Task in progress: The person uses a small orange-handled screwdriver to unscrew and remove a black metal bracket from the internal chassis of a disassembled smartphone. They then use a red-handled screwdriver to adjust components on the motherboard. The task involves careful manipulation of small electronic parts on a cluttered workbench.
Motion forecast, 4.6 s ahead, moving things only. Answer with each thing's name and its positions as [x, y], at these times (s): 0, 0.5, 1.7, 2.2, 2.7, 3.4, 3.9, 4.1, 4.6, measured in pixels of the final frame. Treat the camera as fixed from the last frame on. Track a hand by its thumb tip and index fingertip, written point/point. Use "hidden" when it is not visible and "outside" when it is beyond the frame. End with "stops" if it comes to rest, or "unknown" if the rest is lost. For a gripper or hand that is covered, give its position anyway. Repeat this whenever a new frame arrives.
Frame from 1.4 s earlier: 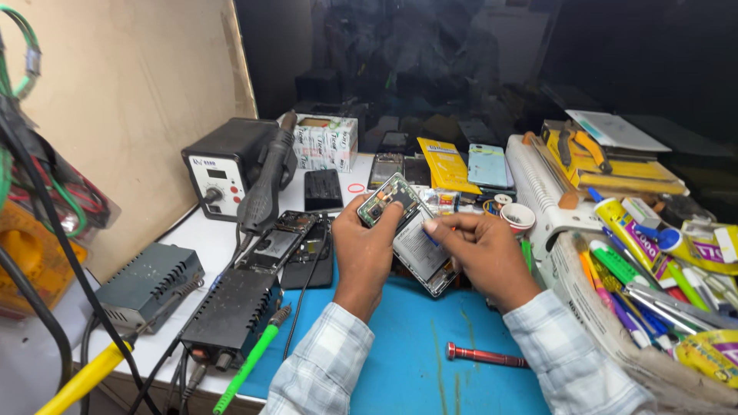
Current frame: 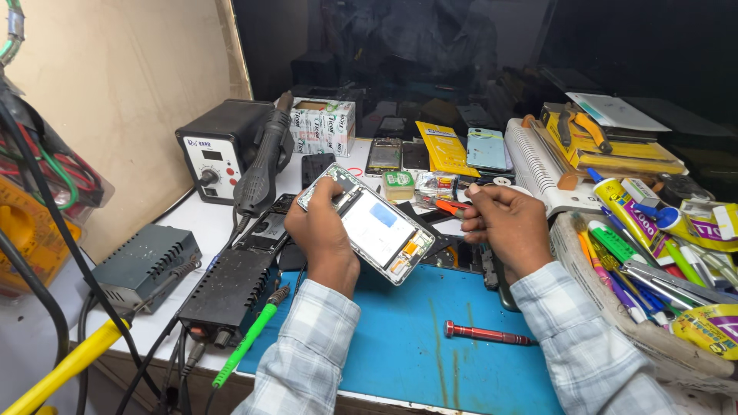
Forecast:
opened smartphone with exposed battery: [368, 224] [392, 223] [395, 225] [410, 233] [381, 216] [364, 212] [366, 213] [364, 210] [360, 206]
left hand: [334, 185]/[336, 186] [362, 186]/[364, 186] [328, 163]/[415, 177] [360, 164]/[445, 192] [306, 165]/[394, 166] [299, 171]/[363, 169] [298, 172]/[361, 172] [292, 171]/[359, 168] [286, 168]/[358, 162]
right hand: [472, 190]/[466, 197] [467, 183]/[460, 186] [456, 193]/[456, 184] [444, 213]/[428, 201] [427, 214]/[423, 204] [414, 244]/[410, 228] [418, 237]/[416, 229] [415, 234]/[410, 231] [427, 219]/[408, 227]

